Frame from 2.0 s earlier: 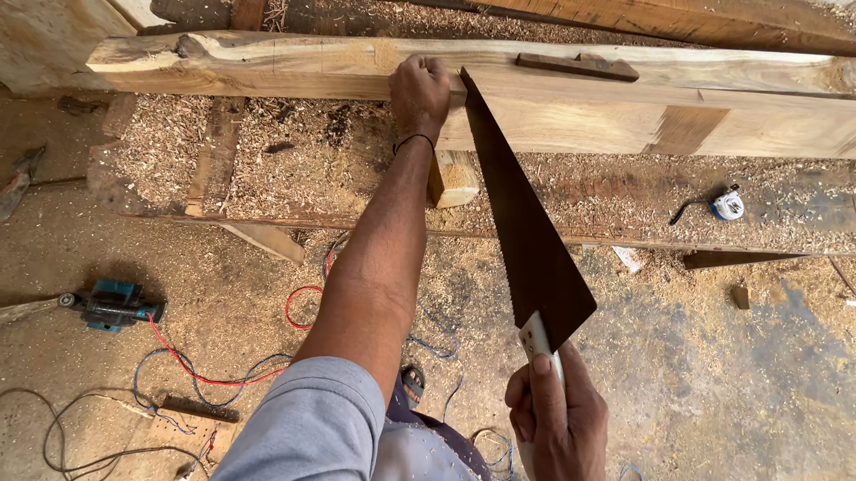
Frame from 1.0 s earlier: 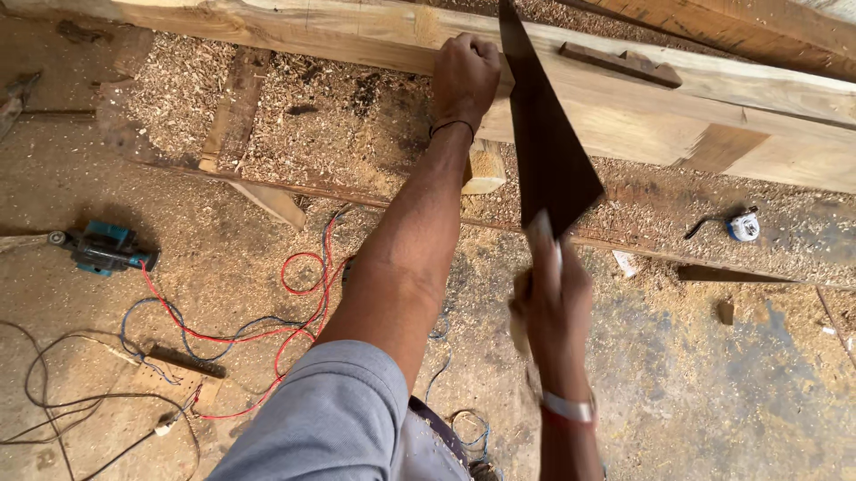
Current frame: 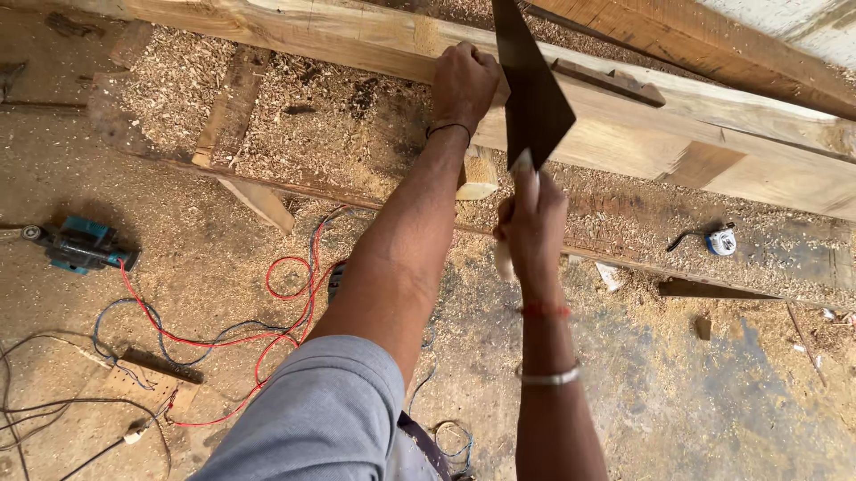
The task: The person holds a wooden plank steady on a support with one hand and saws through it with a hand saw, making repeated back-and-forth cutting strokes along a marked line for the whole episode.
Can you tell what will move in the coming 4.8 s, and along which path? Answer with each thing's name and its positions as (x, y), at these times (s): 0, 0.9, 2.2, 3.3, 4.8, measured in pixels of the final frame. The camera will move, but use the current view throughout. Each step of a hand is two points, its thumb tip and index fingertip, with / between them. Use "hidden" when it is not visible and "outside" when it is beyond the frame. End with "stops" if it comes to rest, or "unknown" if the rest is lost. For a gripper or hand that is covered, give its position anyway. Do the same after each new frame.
hand saw with white handle: (536, 107) (562, 276) (545, 215) (564, 239) (539, 122)
right hand: (526, 171)/(507, 201) (550, 355)/(532, 348) (528, 297)/(521, 290) (567, 337)/(546, 314) (527, 203)/(513, 210)

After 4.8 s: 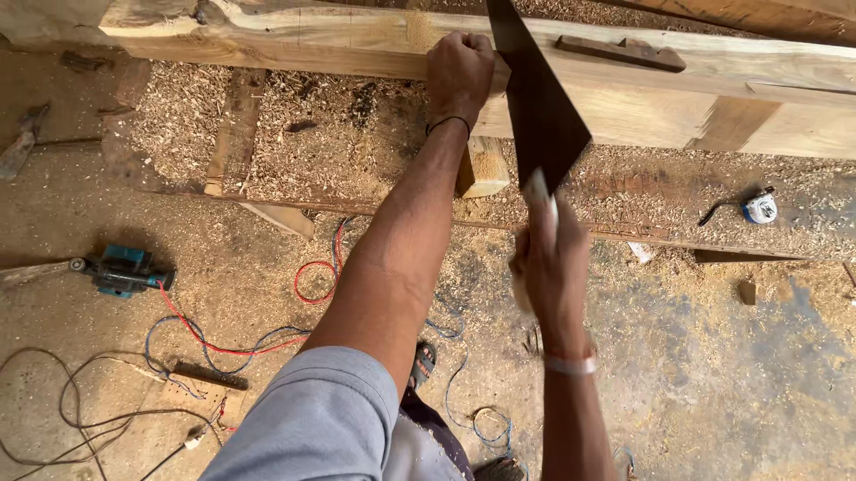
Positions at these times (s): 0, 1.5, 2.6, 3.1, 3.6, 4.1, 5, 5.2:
hand saw with white handle: (544, 114) (575, 223) (566, 259) (582, 252) (546, 125) (541, 94) (575, 250) (541, 133)
left hand: (476, 32)/(480, 53) (482, 33)/(484, 54) (480, 14)/(481, 40) (477, 22)/(478, 49) (470, 24)/(478, 54) (476, 27)/(483, 54) stops
right hand: (539, 201)/(526, 206) (570, 318)/(557, 304) (562, 359)/(540, 371) (591, 373)/(560, 368) (542, 208)/(524, 215) (534, 181)/(518, 198) (567, 336)/(548, 347) (534, 214)/(517, 235)

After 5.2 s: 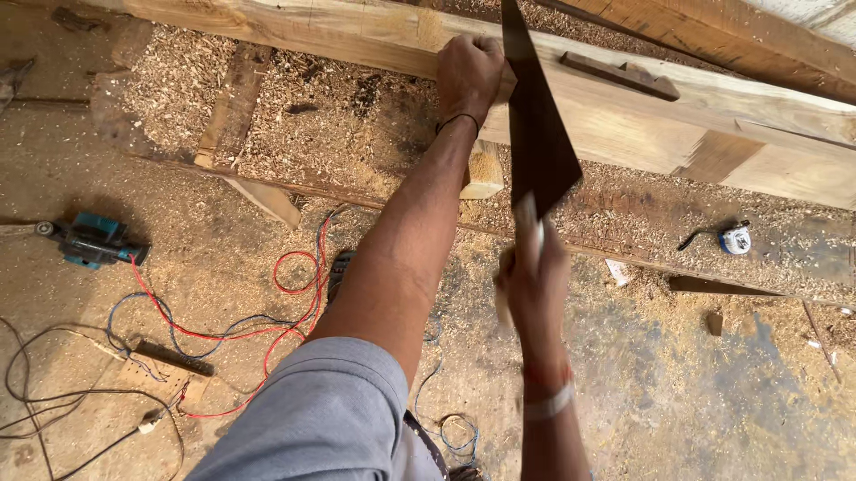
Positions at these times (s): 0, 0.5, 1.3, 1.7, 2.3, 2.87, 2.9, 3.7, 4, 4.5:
hand saw with white handle: (540, 140) (549, 221) (539, 117) (549, 175) (547, 158) (549, 187) (544, 157) (533, 185) (546, 266) (546, 140)
right hand: (526, 218)/(507, 238) (534, 312)/(525, 298) (524, 186)/(504, 216) (535, 247)/(519, 276) (536, 231)/(518, 239) (540, 268)/(519, 286) (532, 232)/(511, 258) (513, 258)/(492, 280) (533, 361)/(515, 385) (537, 219)/(519, 222)

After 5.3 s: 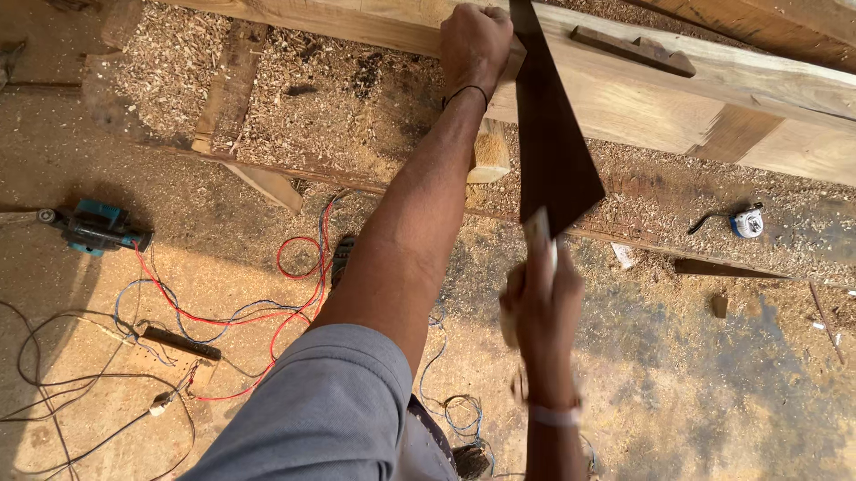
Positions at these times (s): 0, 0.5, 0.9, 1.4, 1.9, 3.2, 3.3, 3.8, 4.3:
hand saw with white handle: (554, 151) (546, 90) (567, 257) (572, 257) (579, 251) (554, 142) (576, 229) (553, 161) (549, 101)
right hand: (536, 237)/(518, 253) (530, 160)/(510, 181) (561, 362)/(538, 351) (567, 369)/(535, 361) (579, 358)/(555, 338) (544, 232)/(518, 254) (571, 333)/(539, 343) (543, 244)/(519, 274) (535, 177)/(514, 210)

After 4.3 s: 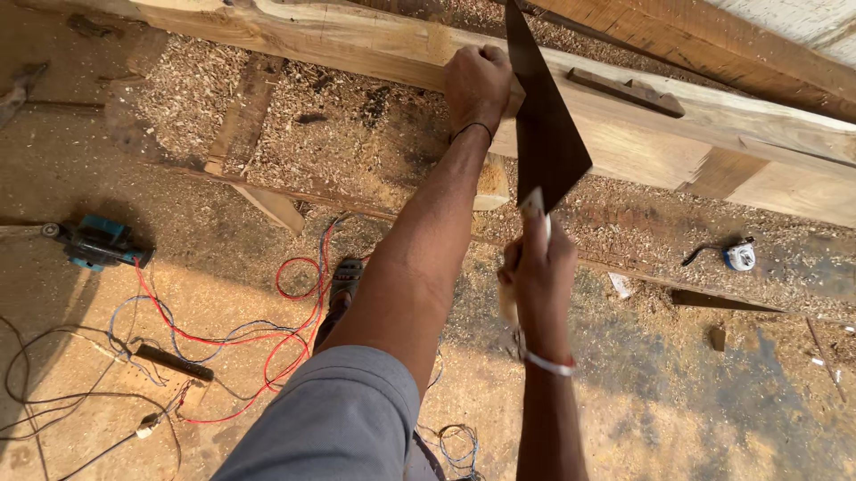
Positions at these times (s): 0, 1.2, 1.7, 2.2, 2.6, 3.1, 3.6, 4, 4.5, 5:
hand saw with white handle: (547, 136) (547, 171) (546, 124) (546, 168) (551, 285) (541, 274) (532, 235) (564, 273) (552, 155) (548, 122)
right hand: (533, 206)/(513, 238) (534, 243)/(512, 270) (526, 188)/(506, 213) (531, 235)/(509, 253) (534, 378)/(509, 391) (526, 369)/(504, 372) (516, 317)/(495, 313) (558, 393)/(535, 381) (546, 239)/(520, 261) (536, 195)/(515, 223)

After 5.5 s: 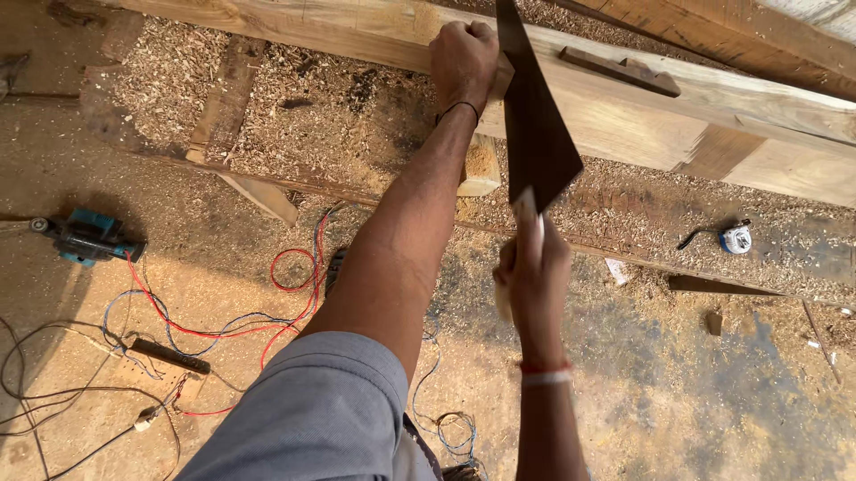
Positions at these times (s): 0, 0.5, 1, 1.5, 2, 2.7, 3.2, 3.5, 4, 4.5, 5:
hand saw with white handle: (538, 136) (550, 214) (543, 271) (551, 283) (537, 268) (691, 244) (655, 51) (615, 82) (615, 134) (634, 179) (640, 204)
pale squared wooden plank with marked line: (678, 134) (678, 132) (678, 131) (679, 130) (678, 132) (687, 150) (609, 120) (589, 92) (574, 92) (567, 105) (566, 109)
left hand: (478, 19)/(481, 45) (478, 21)/(484, 50) (477, 22)/(482, 46) (480, 19)/(484, 44) (476, 23)/(482, 52) (468, 67)/(464, 59) (475, 115)/(459, 96) (480, 119)/(473, 106) (488, 127)/(484, 122) (494, 140)/(490, 138) (497, 142)/(495, 143)
right hand: (528, 212)/(506, 241) (542, 302)/(519, 328) (534, 372)/(513, 364) (538, 383)/(514, 376) (528, 367)/(505, 390) (663, 375)/(632, 388) (631, 167)/(618, 183) (618, 168)/(607, 193) (638, 211)/(634, 237) (675, 271)/(671, 320) (701, 308)/(683, 351)

